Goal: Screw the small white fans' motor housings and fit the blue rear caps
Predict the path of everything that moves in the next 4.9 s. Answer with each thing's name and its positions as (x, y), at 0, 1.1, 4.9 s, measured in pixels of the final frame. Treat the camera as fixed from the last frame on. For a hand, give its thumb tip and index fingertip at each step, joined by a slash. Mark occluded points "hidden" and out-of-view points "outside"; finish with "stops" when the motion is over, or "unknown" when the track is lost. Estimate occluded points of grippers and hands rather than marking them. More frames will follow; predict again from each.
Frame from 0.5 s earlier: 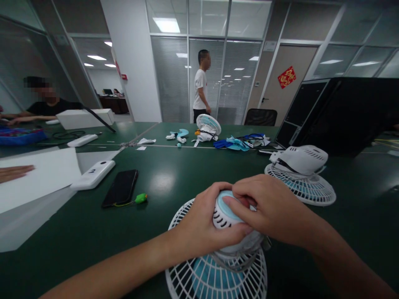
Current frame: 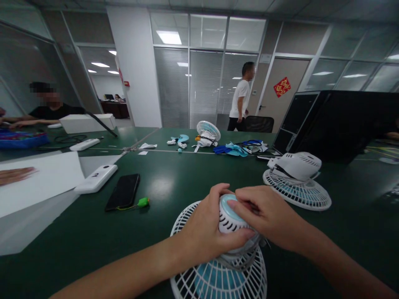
small white fan: (224, 247) (218, 247) outside
round light blue rear cap: (231, 207) (242, 205) hidden
left hand: (250, 234)/(232, 187) (247, 238)/(239, 190) (317, 167)/(304, 154)
right hand: (228, 201)/(248, 216) (228, 205)/(230, 202) unknown

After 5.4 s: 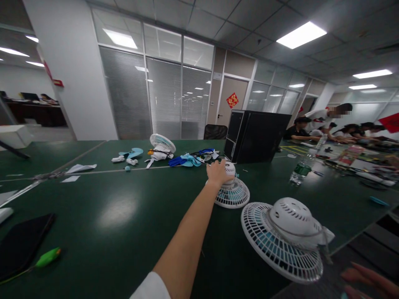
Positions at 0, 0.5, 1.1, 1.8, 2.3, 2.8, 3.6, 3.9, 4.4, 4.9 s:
small white fan: (287, 233) (287, 233) (287, 233) (287, 233) hidden hidden (240, 178) (239, 171) (226, 174) (218, 174)
small white fan: (229, 186) (193, 182) (146, 217) (140, 246) (141, 244) (140, 245) (141, 245) (141, 245) (143, 245) (144, 243)
round light blue rear cap: hidden outside (260, 272) (213, 235) stops
left hand: (227, 170)/(223, 164) (192, 168)/(187, 161) (149, 200)/(134, 191) (138, 238)/(132, 203) (133, 242)/(126, 209) (133, 239)/(125, 207) stops

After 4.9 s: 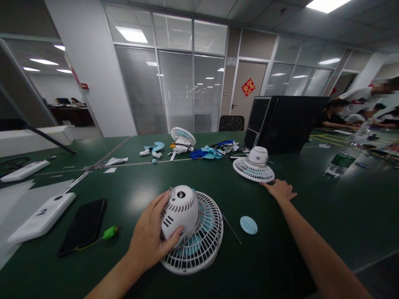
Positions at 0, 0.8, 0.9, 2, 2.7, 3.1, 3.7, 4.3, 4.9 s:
small white fan: (190, 228) (189, 227) (189, 227) (190, 230) (187, 232) (187, 232) (189, 226) (186, 236) (187, 246)
purple-handled screwdriver: (231, 228) (231, 228) (231, 228) (231, 228) (231, 228) (231, 228) (231, 228) (231, 228) (221, 210)
left hand: (177, 223)/(169, 194) (178, 224)/(169, 194) (177, 223)/(169, 195) (193, 211)/(186, 185) (197, 229)/(192, 199) (198, 229)/(193, 199) (197, 230)/(194, 193) (195, 238)/(190, 200) (179, 243)/(186, 196)
right hand: (265, 181)/(275, 182) (267, 186)/(270, 184) (271, 188)/(274, 186) (188, 183)/(184, 185) (187, 207)/(183, 213) (188, 208)/(184, 213) (194, 189)/(193, 184) (222, 197)/(225, 199) (216, 210)/(222, 212)

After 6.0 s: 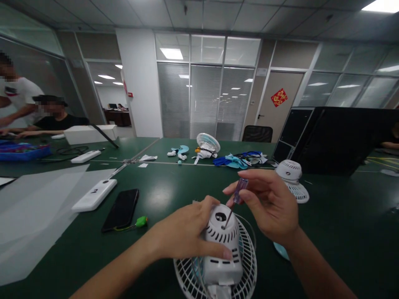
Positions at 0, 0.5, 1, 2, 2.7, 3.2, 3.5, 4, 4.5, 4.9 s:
right hand: (238, 194)/(238, 177) (234, 200)/(234, 181) (236, 195)/(237, 177) (232, 194)/(232, 178) (238, 191)/(231, 179) (246, 185)/(236, 175) (240, 187)/(252, 184) (238, 190)/(236, 176) (235, 195)/(242, 180) (243, 190)/(235, 177)

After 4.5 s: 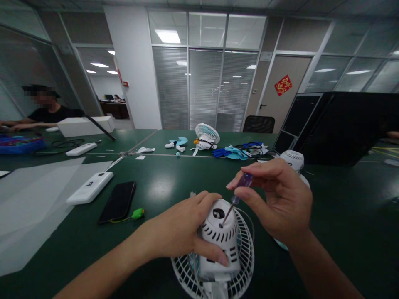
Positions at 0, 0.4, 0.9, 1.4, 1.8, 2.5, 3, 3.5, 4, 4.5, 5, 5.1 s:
purple-handled screwdriver: (237, 196) (231, 196) (235, 200) (228, 195) (234, 197) (234, 199) (236, 198) (235, 201) (234, 199) (231, 197) (248, 202) (259, 197)
left hand: (231, 262)/(227, 206) (230, 263)/(225, 209) (232, 264)/(227, 207) (229, 262)/(226, 209) (230, 261)/(225, 209) (232, 264)/(226, 209) (230, 267)/(227, 203) (232, 263)/(227, 207) (231, 260)/(227, 205) (231, 263)/(227, 208) (226, 220)/(226, 206) (223, 218)/(226, 206)
right hand: (232, 188)/(240, 172) (241, 182)/(231, 168) (239, 188)/(232, 167) (235, 186)/(228, 166) (236, 185)/(236, 170) (238, 184)/(236, 172) (245, 180)/(249, 179) (245, 187)/(232, 171) (240, 186)/(234, 172) (238, 187)/(227, 163) (242, 181)/(252, 192) (248, 173)/(260, 188)

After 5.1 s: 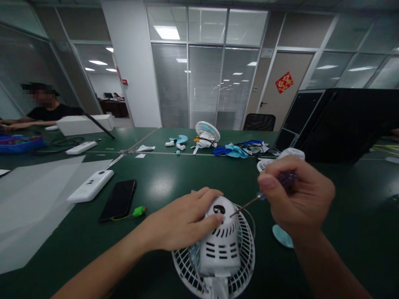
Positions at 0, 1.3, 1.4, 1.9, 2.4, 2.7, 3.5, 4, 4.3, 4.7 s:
round light blue rear cap: (282, 236) (283, 236) (283, 236) (267, 208) (224, 207) (221, 204) (214, 210) (218, 210) (220, 207) (220, 207)
purple-handled screwdriver: (262, 194) (250, 228) (250, 228) (250, 228) (250, 228) (250, 228) (250, 228) (250, 228) hidden hidden
left hand: (224, 215)/(227, 203) (231, 211)/(223, 200) (231, 211)/(223, 200) (236, 251)/(223, 199) (237, 250)/(221, 205) (235, 246)/(220, 208) (236, 250)/(224, 208) (237, 251)/(219, 208) (236, 249)/(223, 203) (240, 250)/(225, 187)
right hand: (250, 171)/(262, 185) (268, 233)/(269, 220) (273, 241)/(270, 225) (270, 206)/(264, 201) (230, 218)/(230, 206) (230, 208)/(223, 203) (215, 213)/(210, 202) (222, 212)/(210, 205) (209, 217)/(224, 205) (213, 203)/(232, 206)

